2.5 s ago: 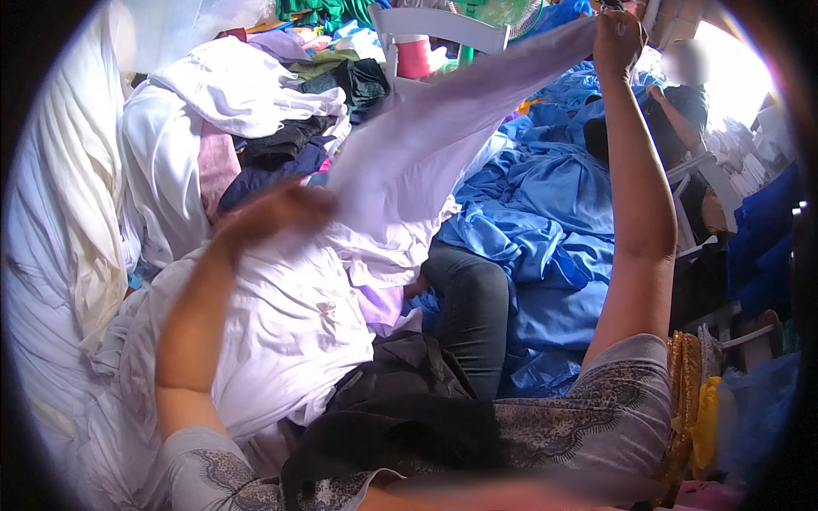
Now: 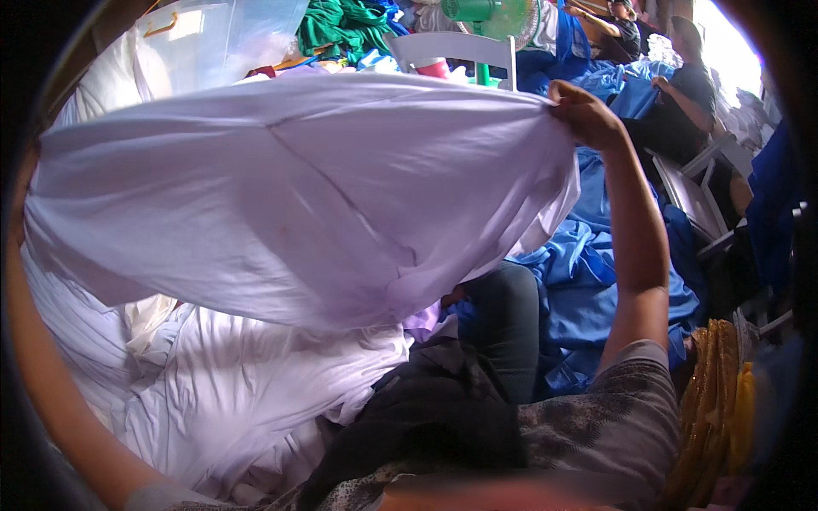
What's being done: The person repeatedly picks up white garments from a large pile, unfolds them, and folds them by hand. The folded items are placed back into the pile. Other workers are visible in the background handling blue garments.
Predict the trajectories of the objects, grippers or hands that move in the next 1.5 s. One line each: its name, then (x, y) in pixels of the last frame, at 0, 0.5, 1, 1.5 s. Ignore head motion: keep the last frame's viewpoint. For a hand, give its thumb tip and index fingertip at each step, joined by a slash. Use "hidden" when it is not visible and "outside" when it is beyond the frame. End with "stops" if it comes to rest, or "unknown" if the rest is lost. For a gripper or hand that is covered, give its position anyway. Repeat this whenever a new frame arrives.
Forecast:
white fabric garment: (313, 198) (306, 331) (315, 330) (315, 328)
right hand: (549, 114)/(552, 108) (429, 224)/(428, 216) (464, 261)/(469, 254) (462, 267)/(465, 261)

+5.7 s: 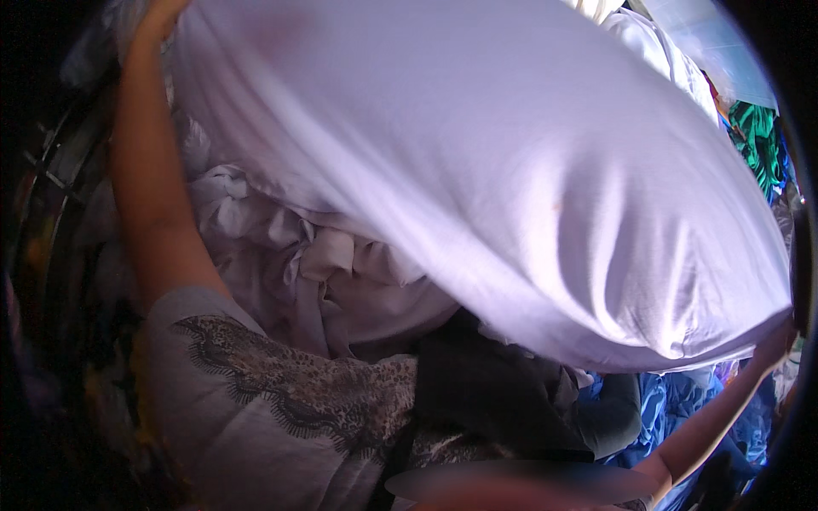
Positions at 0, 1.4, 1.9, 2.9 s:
white fabric garment: (486, 172) (501, 229) stops
white fabric garment: hidden (615, 331) (635, 332) (648, 349)
left hand: outside (467, 36)/(475, 23) (621, 289)/(621, 282) (607, 385)/(642, 397)
right hand: (780, 313)/(787, 301) (628, 355)/(635, 340) (679, 354)/(678, 351) (681, 322)/(679, 315)

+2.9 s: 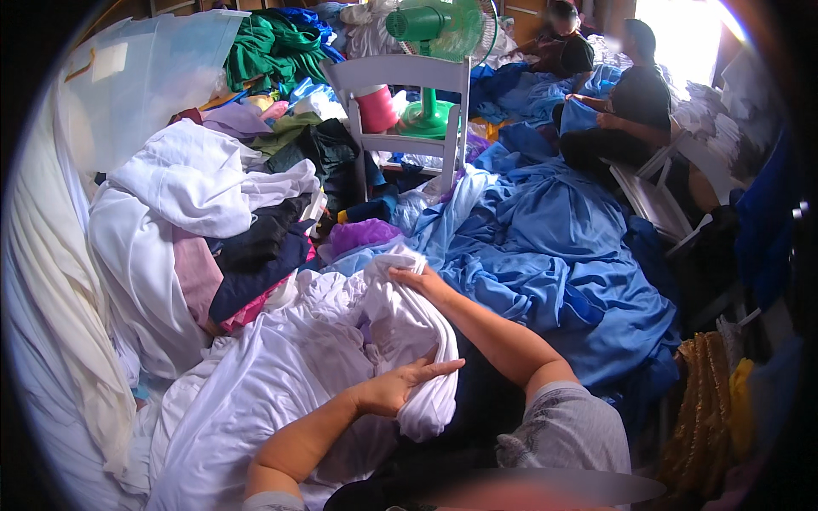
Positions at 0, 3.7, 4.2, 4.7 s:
white fabric garment: (409, 339) (249, 245) (238, 344) (189, 316)
right hand: (391, 271)/(385, 268) (502, 90)/(501, 95) (440, 66)/(438, 60) unknown

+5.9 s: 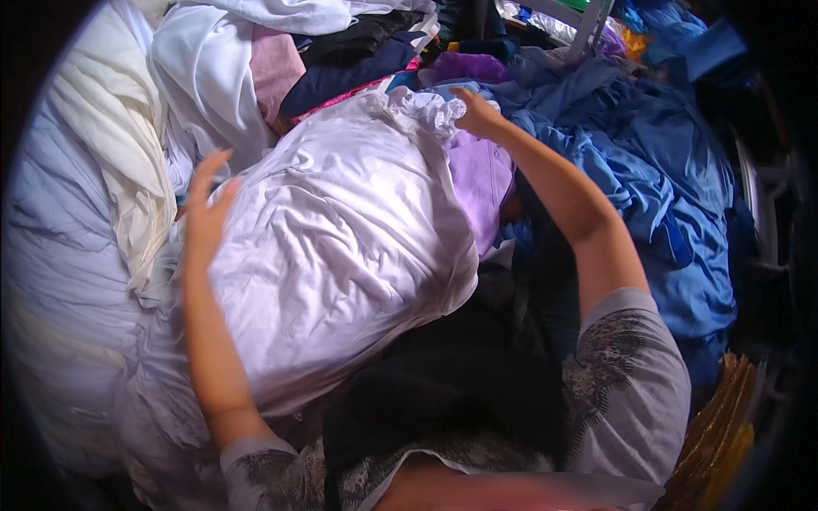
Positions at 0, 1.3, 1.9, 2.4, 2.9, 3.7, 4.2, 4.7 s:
white fabric garment: (437, 112) (598, 70) (647, 279) (716, 221) (731, 255) (571, 253) (561, 256) (526, 178)
crumpled white garment: hidden hidden (637, 187) hidden hidden (650, 290) (698, 297) (738, 303)
left hand: (232, 192)/(225, 164) (365, 176)/(359, 150) (552, 305)/(574, 284) (589, 362)/(620, 336) (613, 301)/(624, 252) (560, 286)/(565, 270) (521, 297)/(531, 272) (501, 156)/(504, 124)
right hand: (452, 123)/(446, 92) (688, 38)/(685, 30) (757, 193)/(754, 199) unknown

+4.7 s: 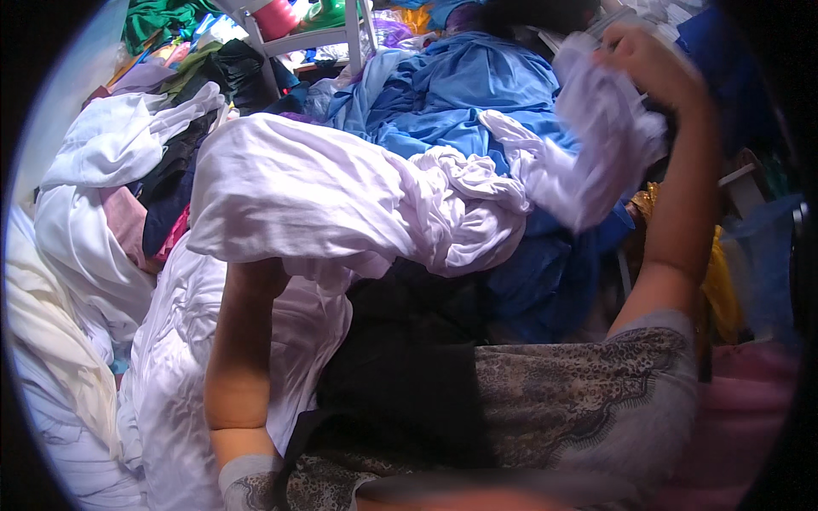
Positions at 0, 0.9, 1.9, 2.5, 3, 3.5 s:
white fabric garment: (313, 198) (319, 122) (171, 321) (114, 244) (122, 133) (370, 63)
crumpled white garment: (594, 147) hidden (526, 180) (496, 167) stops
left hand: (277, 196)/(279, 170) (95, 150)/(114, 131) unknown

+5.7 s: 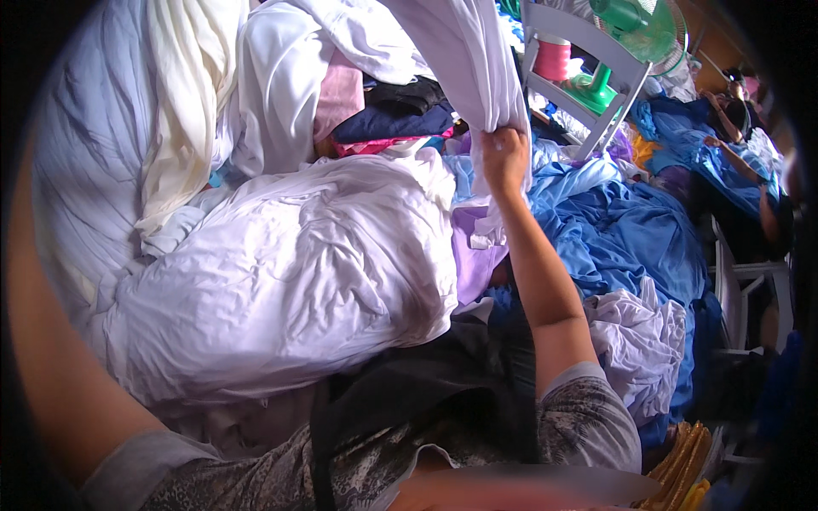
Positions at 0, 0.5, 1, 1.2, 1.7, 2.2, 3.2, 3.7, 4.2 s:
white fabric garment: (460, 57) (386, 87) (416, 90) (435, 89) (387, 239) (390, 242) (367, 129) (381, 98) (249, 290)
right hand: (480, 136)/(497, 133) (605, 110)/(601, 113) (651, 60)/(655, 60) (683, 66)/(685, 61) (549, 304)/(544, 288) (538, 286)/(538, 280) (665, 100)/(664, 101) (657, 197)/(657, 193) unknown

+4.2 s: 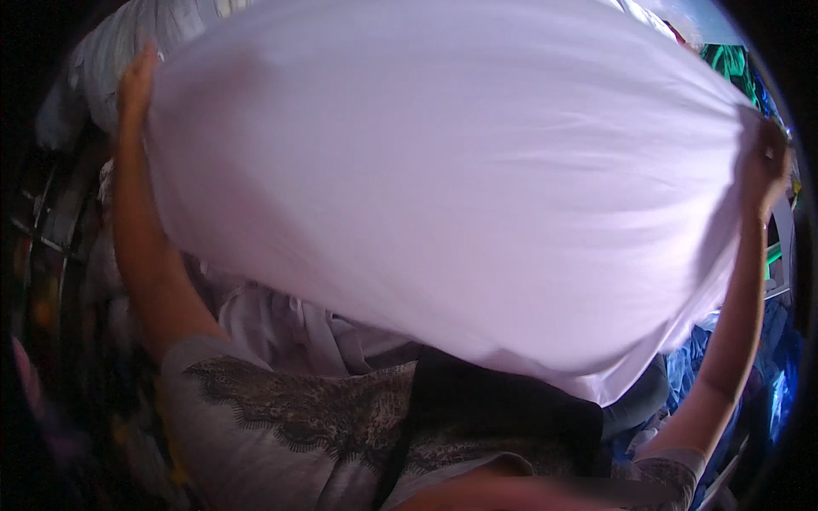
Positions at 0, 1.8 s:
white fabric garment: (447, 185) (562, 251)
left hand: (155, 44)/(149, 50) (327, 82)/(320, 68)

